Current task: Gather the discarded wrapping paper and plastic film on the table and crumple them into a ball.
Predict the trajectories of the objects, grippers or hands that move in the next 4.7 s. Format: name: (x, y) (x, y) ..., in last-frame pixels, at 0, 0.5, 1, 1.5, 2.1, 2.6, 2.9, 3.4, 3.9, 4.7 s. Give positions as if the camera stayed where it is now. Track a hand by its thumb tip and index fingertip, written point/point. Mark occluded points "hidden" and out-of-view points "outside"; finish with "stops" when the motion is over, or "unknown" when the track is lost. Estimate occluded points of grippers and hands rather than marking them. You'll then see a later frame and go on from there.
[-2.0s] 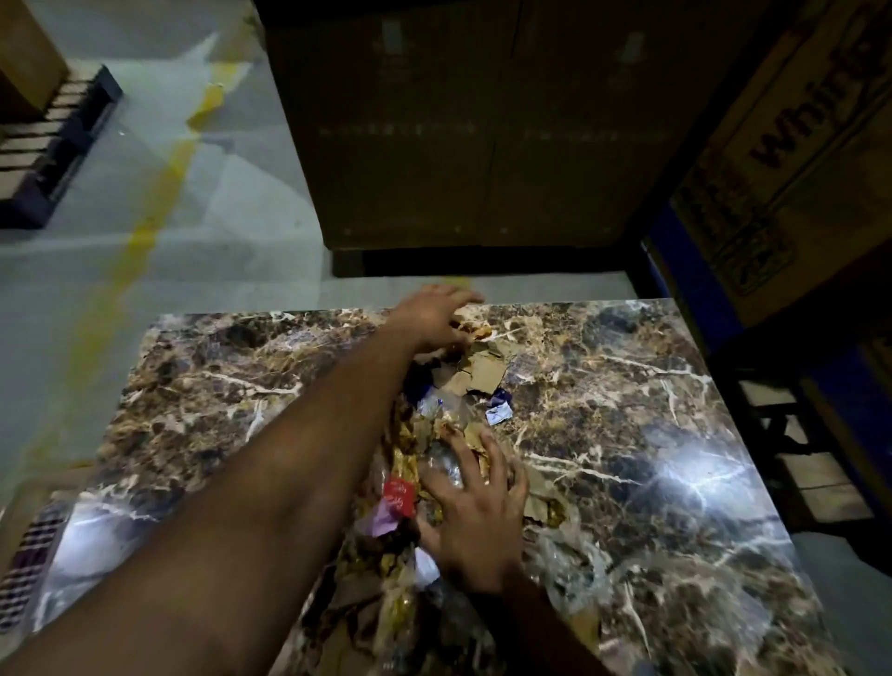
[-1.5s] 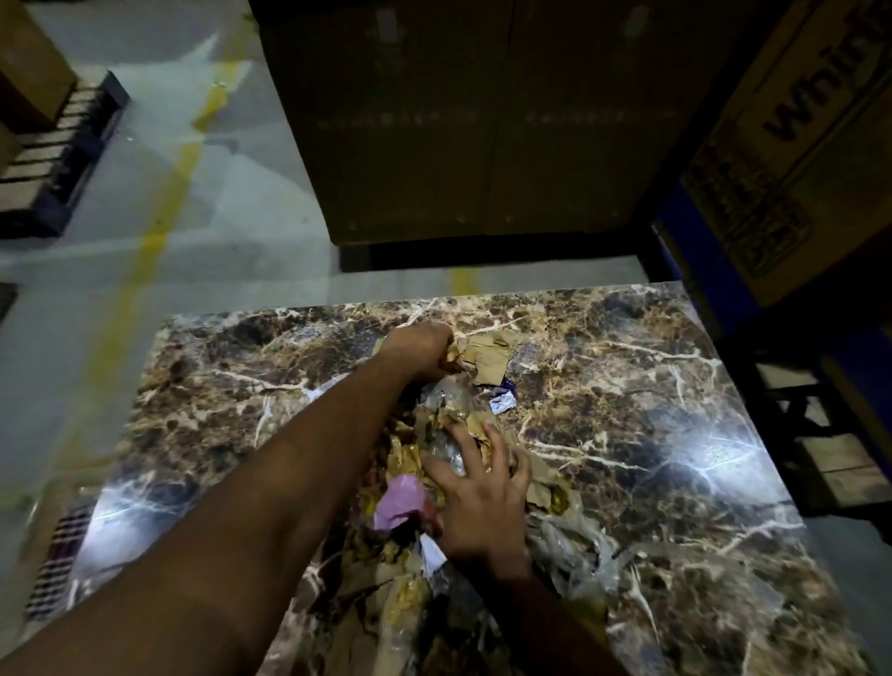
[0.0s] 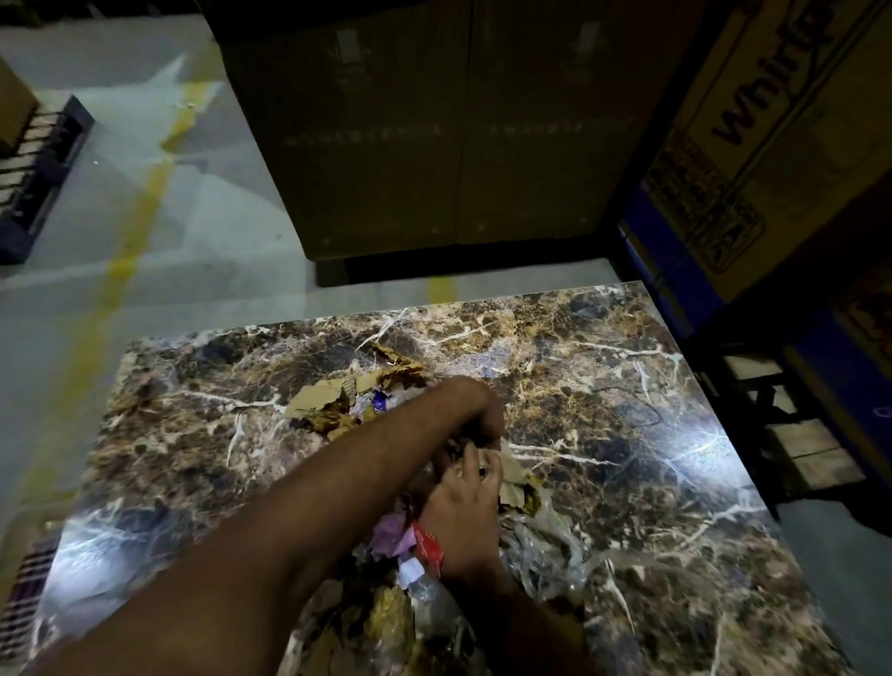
pile of brown paper and plastic scraps: (439, 523) (429, 519) (430, 515) (421, 525) (418, 521) (415, 523) (421, 504) (409, 492) (408, 489) (410, 479)
wad of brown wrapping and clear film: (383, 390) (375, 439) (364, 447) (357, 441) stops
wad of clear film with pink, red and yellow wrappers: (411, 532) (394, 528) (404, 537) (399, 593) (382, 561) (411, 609) stops
left hand: (492, 452)/(476, 451) (370, 385)/(378, 368) (350, 499)/(359, 489) outside/(365, 664) (376, 642)/(347, 573) outside outside/(433, 667) outside outside/(449, 668) (414, 675)/(412, 616)
right hand: (404, 494)/(409, 486) (428, 510)/(402, 475) (405, 516)/(406, 459) (385, 508)/(398, 447) (401, 505)/(390, 427) (430, 513)/(393, 447) (537, 460)/(507, 415) (590, 566)/(607, 525) (577, 649)/(594, 577) (548, 584)/(536, 541)

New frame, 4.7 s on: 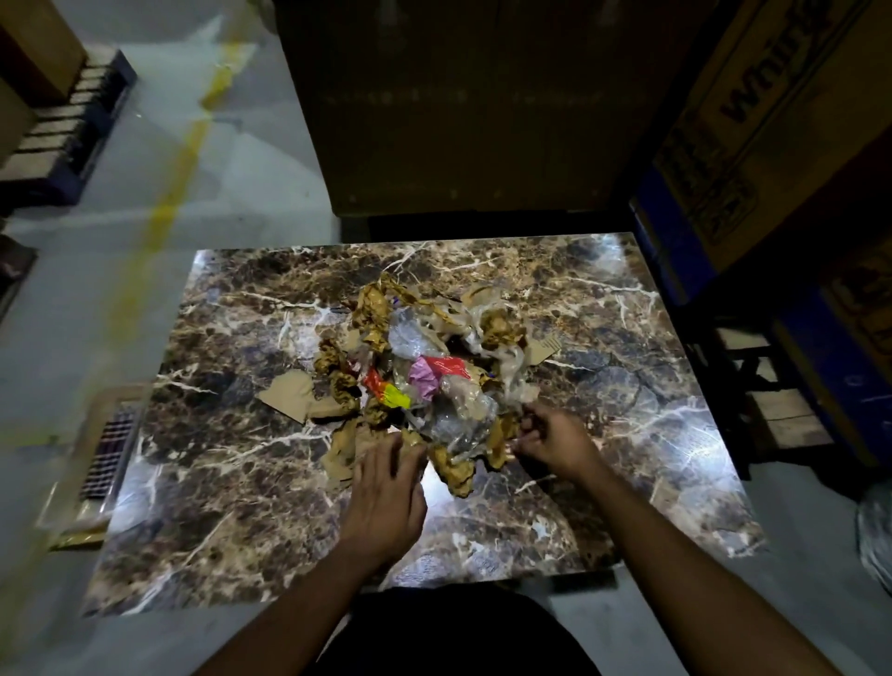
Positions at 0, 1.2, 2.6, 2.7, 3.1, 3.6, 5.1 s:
pile of brown paper and plastic scraps: (421, 383) (435, 388) (441, 401) (438, 403) (452, 408) stops
wad of brown wrapping and clear film: (390, 314) (391, 309) (464, 282) (465, 270) (476, 234) (462, 229) (480, 230)
left hand: (419, 488)/(420, 450) (342, 308)/(331, 286) (378, 245)/(406, 234) (407, 234)/(440, 238) (446, 228)/(492, 240) (481, 220)/(497, 219) (509, 247)/(471, 184)
right hand: (526, 443)/(519, 416) (511, 306)/(509, 279) (494, 290)/(486, 253) (497, 274)/(488, 239) (481, 251)/(494, 211) (492, 226)/(504, 172) (496, 212)/(467, 177)

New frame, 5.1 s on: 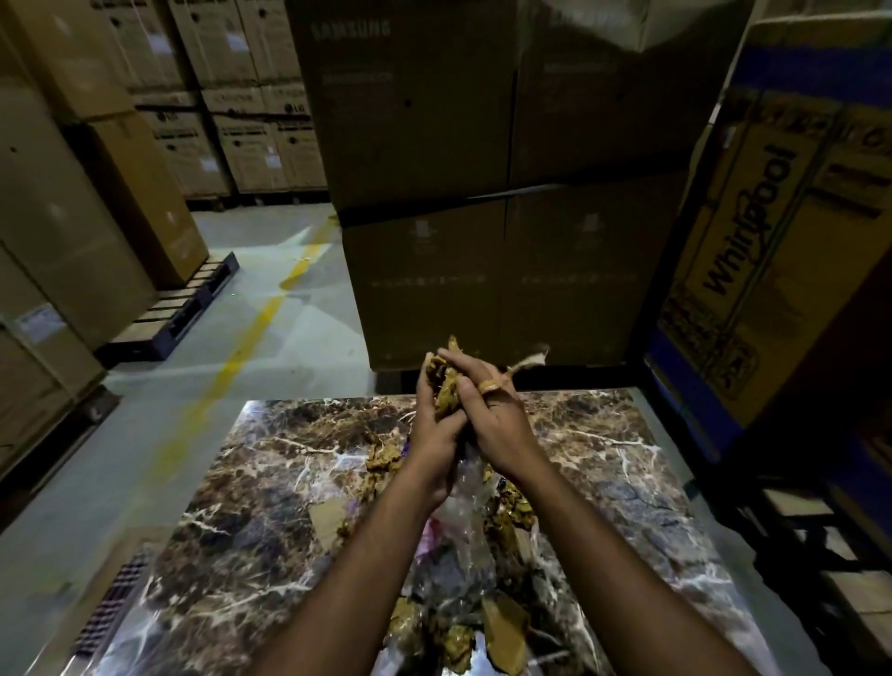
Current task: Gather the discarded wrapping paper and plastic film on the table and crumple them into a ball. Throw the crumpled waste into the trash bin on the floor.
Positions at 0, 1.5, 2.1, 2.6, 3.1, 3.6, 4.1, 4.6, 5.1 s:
wad of brown wrapping and clear film: (454, 390) (135, 657) hidden outside outside outside outside hidden hidden
left hand: (479, 404)/(449, 357) (120, 637)/(106, 624) unknown
right hand: (461, 379)/(439, 353) (120, 646)/(95, 635) unknown

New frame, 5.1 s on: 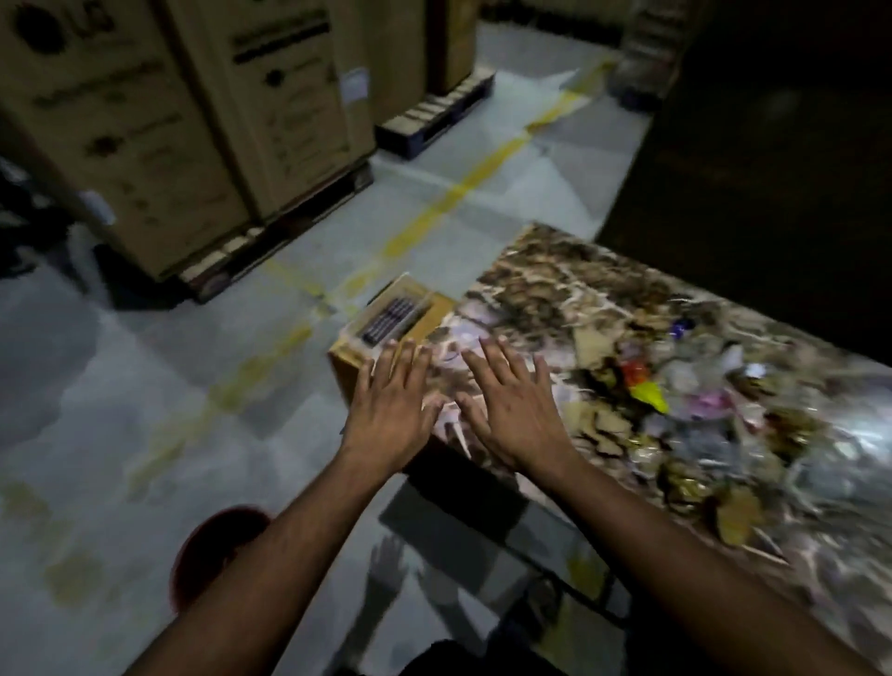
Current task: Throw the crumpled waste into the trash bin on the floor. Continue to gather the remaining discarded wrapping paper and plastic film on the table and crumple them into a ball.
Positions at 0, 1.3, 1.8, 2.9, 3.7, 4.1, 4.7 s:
wad of clear film with pink, red and yellow wrappers: (690, 401) (687, 398) (681, 396) (772, 334) (765, 330) (765, 332) (778, 292)
left hand: (437, 401)/(420, 355) (679, 381)/(691, 371) (674, 381)/(688, 365) (790, 284)/(767, 277) (800, 297)/(776, 294) (790, 305)/(802, 278) (764, 250)/(800, 267)
right hand: (462, 393)/(468, 356) (703, 377)/(708, 369) (681, 389)/(698, 371) (810, 319)/(780, 312) (813, 297)/(780, 300) (793, 314)/(802, 278) (766, 273)/(802, 250)

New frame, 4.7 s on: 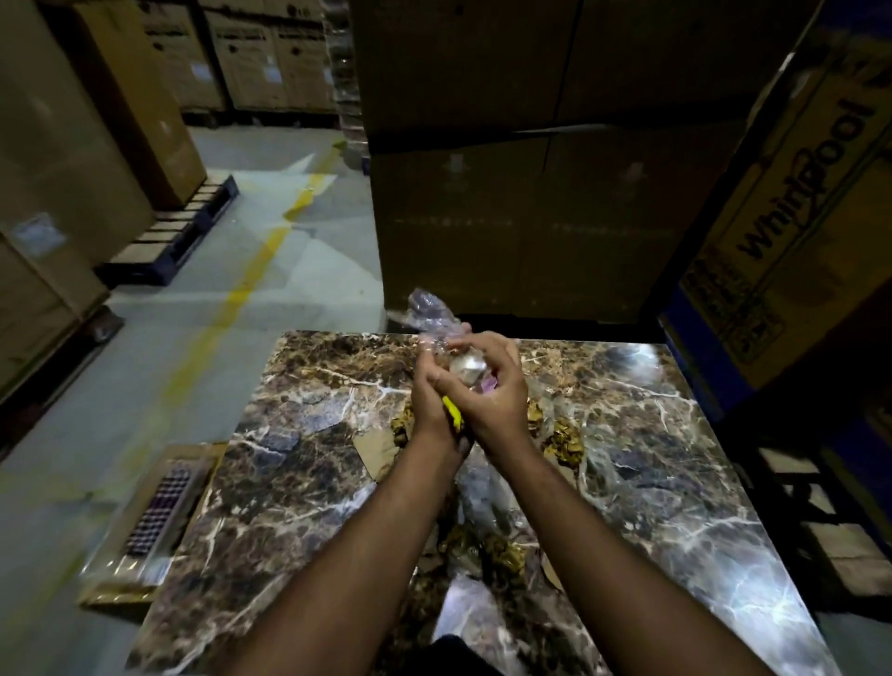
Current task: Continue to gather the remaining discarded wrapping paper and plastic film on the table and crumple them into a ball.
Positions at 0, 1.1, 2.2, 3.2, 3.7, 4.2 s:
wad of clear film with pink, red and yellow wrappers: (464, 371) (557, 343) (24, 661) outside outside outside
left hand: (437, 337)/(472, 339) (462, 338)/(486, 339) (10, 668)/(29, 634) outside outside outside
right hand: (435, 371)/(450, 341) (528, 349)/(551, 330) (10, 661)/outside outside outside outside

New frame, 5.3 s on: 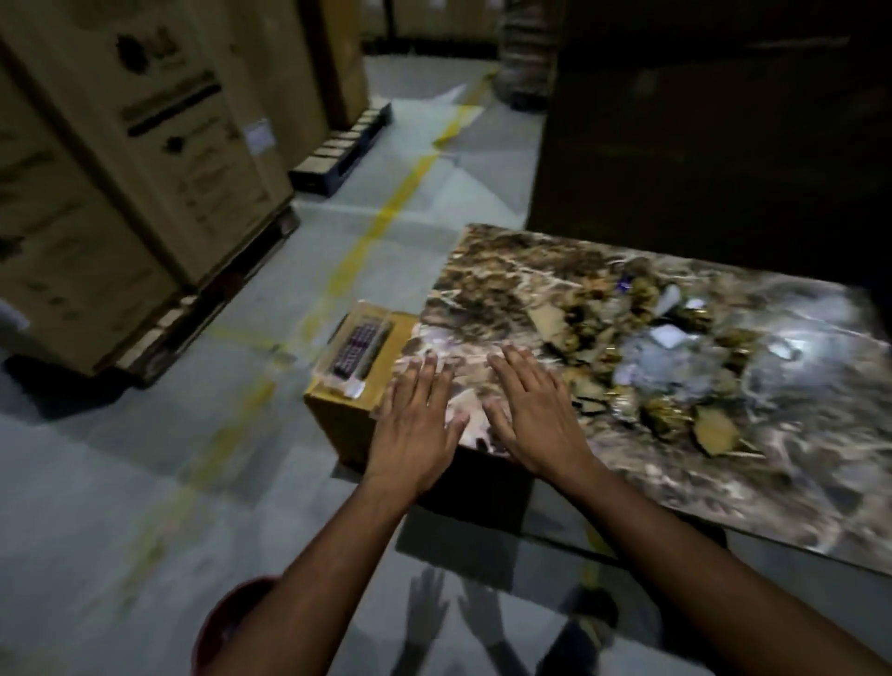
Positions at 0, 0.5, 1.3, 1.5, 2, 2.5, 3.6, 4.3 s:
crumpled clear plastic film: (659, 365) (659, 365) (642, 358) (647, 342) (665, 333) (729, 330) (717, 294) (740, 337)
left hand: (463, 414)/(445, 368) (658, 368)/(635, 330) (634, 362)/(625, 341) (642, 335)/(641, 328) (652, 340)/(666, 324) (660, 291)/(660, 289) (699, 294)/(699, 285) (728, 322)/(733, 315)
right hand: (489, 399)/(493, 357) (675, 374)/(681, 341) (673, 348)/(669, 348) (670, 340)/(656, 340) (657, 320)/(664, 311) (711, 331)/(727, 317) (734, 289)/(739, 282) (730, 319)/(732, 304)

